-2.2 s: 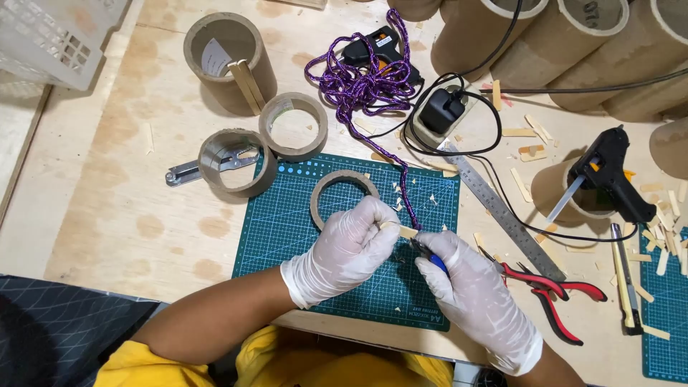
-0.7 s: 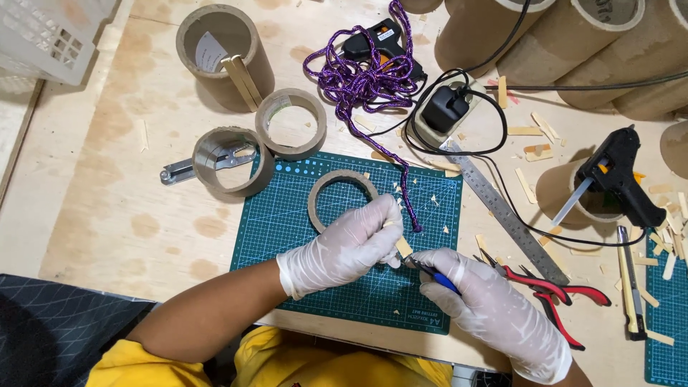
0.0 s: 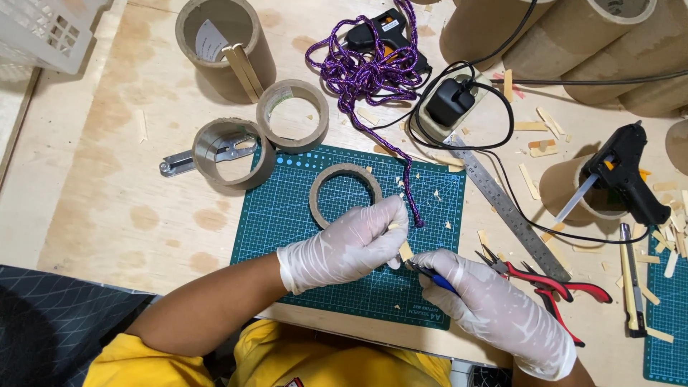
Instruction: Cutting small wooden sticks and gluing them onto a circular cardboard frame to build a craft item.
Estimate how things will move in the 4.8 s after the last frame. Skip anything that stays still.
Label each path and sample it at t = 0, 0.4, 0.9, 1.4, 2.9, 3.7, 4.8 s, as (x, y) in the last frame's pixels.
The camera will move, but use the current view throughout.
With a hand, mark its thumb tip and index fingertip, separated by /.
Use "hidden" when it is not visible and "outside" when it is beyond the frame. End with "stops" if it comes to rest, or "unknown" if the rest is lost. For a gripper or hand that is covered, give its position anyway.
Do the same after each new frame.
blue-handled cutters: (432, 276) (433, 275) (433, 275) (433, 276) (432, 279) (439, 276) (461, 244)
short wooden stick: (402, 244) (402, 242) (403, 243) (403, 243) (403, 247) (408, 244) (414, 233)
left hand: (400, 232)/(396, 240) (399, 231)/(395, 239) (397, 234)/(396, 241) (399, 235)/(395, 243) (396, 237)/(394, 244) (407, 234)/(398, 243) (424, 246)/(433, 226)
right hand: (424, 290)/(415, 264) (418, 289)/(412, 258) (417, 287)/(413, 260) (420, 293)/(415, 259) (417, 292)/(415, 268) (418, 282)/(437, 286) (424, 252)/(427, 257)

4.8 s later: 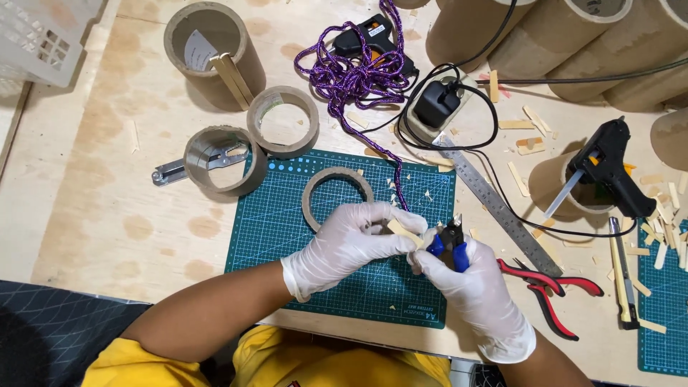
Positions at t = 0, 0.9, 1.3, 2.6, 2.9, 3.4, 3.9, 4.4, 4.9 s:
blue-handled cutters: (451, 243) (425, 266) (447, 255) (569, 198) outside (662, 209) outside (463, 269) (444, 287)
short wooden stick: (406, 233) (393, 227) (398, 232) hidden (459, 165) stops
short wooden stick: hidden hidden hidden hidden hidden hidden hidden (417, 254) (403, 248)
left hand: (414, 246)/(423, 227) (388, 223)/(394, 229) (397, 232)/(400, 236) (411, 242)/(421, 236) (411, 253)/(427, 252) (429, 280)/(445, 279) (424, 293)/(444, 285) (407, 257)/(413, 266) (389, 236)/(390, 257)
right hand: (416, 253)/(419, 257) (412, 276)/(407, 255) (421, 259)/(417, 253) (550, 197)/(561, 165) outside (645, 215)/(667, 208) outside/(684, 230) (423, 259)/(422, 243) (424, 304)/(404, 258)

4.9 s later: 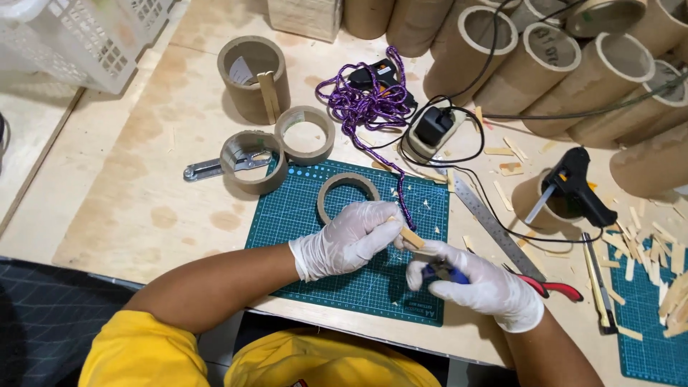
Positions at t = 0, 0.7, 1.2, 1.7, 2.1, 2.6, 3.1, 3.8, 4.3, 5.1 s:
blue-handled cutters: (443, 273) (461, 295) (434, 266) (429, 273) (417, 280) (431, 255) (432, 256) (433, 261) (435, 258) (436, 249)
short wooden stick: (409, 234) (402, 216) (395, 202) (398, 208) (399, 212) (402, 226) (408, 227) (412, 232) stops
left hand: (399, 219)/(398, 240) (393, 207)/(395, 227) (385, 190)/(389, 211) (389, 196)/(392, 218) (390, 200)/(394, 220) (395, 210)/(396, 227) (399, 221)/(405, 228) (407, 227)/(407, 237) (401, 221)/(412, 231) (409, 225)/(421, 230)
right hand: (425, 289)/(408, 247) (436, 284)/(429, 276) (418, 276)/(408, 255) (407, 282)/(396, 270) (402, 297)/(388, 274) (411, 261)/(406, 246) (414, 258)/(413, 240) (414, 261)/(415, 251) (414, 258)/(419, 253) (416, 244)/(419, 235)

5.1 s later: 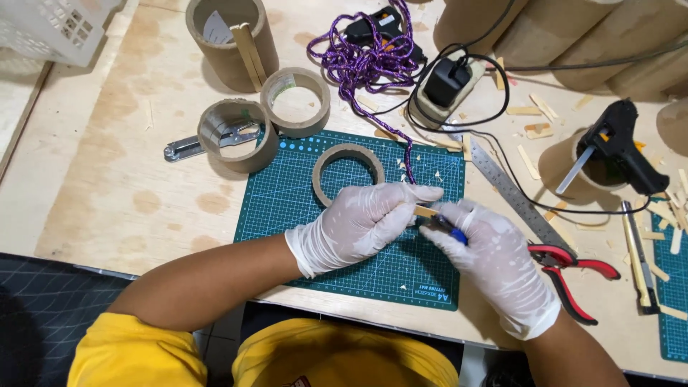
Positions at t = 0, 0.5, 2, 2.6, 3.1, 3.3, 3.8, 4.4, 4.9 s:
blue-handled cutters: (448, 228) (462, 226) (450, 225) (452, 224) (450, 221) (447, 218) (455, 236) (443, 248) (439, 249)
short wooden stick: (419, 210) (426, 206) (421, 203) (421, 201) (420, 206) (417, 202) (385, 166) (411, 213) (413, 221)
left hand: (414, 204)/(429, 209) (415, 203)/(426, 212) (410, 201)/(418, 204) (411, 200)/(417, 203) (415, 200)/(426, 207) (409, 195)/(430, 201) (371, 149)/(390, 170) (415, 195)/(424, 219) (419, 206)/(424, 227)
right hand: (425, 224)/(429, 212) (437, 218)/(434, 194) (431, 222)/(435, 215) (432, 221)/(438, 220) (429, 216)/(443, 228) (429, 209)/(439, 219) (432, 238)/(451, 243) (413, 262)/(431, 241) (412, 261)/(423, 235)

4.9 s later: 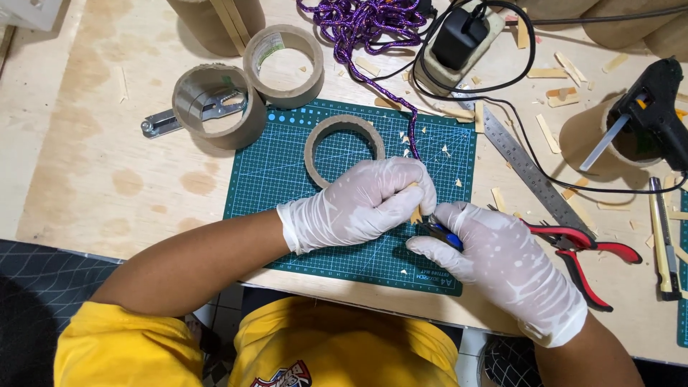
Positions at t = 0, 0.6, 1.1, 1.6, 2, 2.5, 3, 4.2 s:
blue-handled cutters: (443, 232) (439, 236) (434, 233) (431, 223) (443, 221) (482, 206) (493, 211) (488, 219)
short wooden stick: (415, 205) (412, 212) (410, 211) (411, 204) (413, 199) (414, 173) (428, 195) (426, 202)
left hand: (422, 189)/(426, 212) (419, 197)/(425, 217) (420, 196)/(422, 217) (420, 181)/(422, 205) (418, 176)/(427, 200) (403, 159)/(428, 168) (419, 179)/(438, 192) (429, 199)/(432, 208)
right hand: (414, 246)/(427, 217) (412, 250)/(423, 222) (404, 243)/(418, 216) (418, 225)/(426, 219) (433, 224)/(444, 226) (438, 200)/(433, 191) (444, 209)/(443, 202) (435, 213)/(437, 214)

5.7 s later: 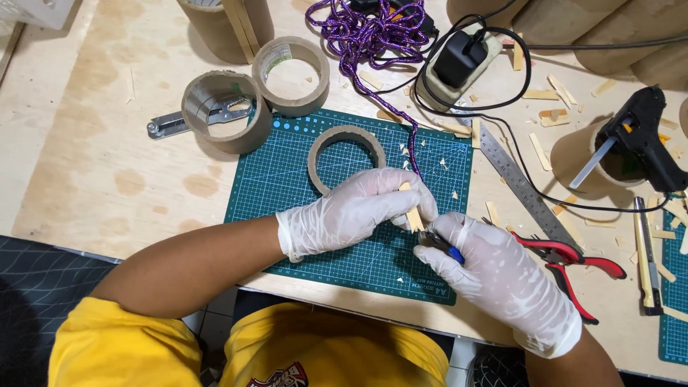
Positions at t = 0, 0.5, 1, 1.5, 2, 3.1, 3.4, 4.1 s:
blue-handled cutters: (442, 246) (437, 249) (436, 249) (435, 252) (437, 255) (424, 236) (420, 232) (457, 221)
short wooden stick: (411, 209) (410, 216) (410, 218) (410, 223) (410, 223) (406, 208) (405, 207) (383, 156)
left hand: (421, 197)/(433, 217) (414, 205)/(416, 228) (416, 207)/(409, 229) (418, 216)/(401, 232) (417, 217)/(403, 234) (416, 196)/(405, 215) (413, 190)/(414, 206) (382, 133)/(396, 159)
right hand: (421, 253)/(424, 238) (415, 261)/(419, 229) (416, 258)/(414, 233) (413, 266)/(417, 240) (414, 266)/(418, 245) (397, 247)/(421, 242) (399, 236)/(418, 235) (430, 224)/(434, 220)

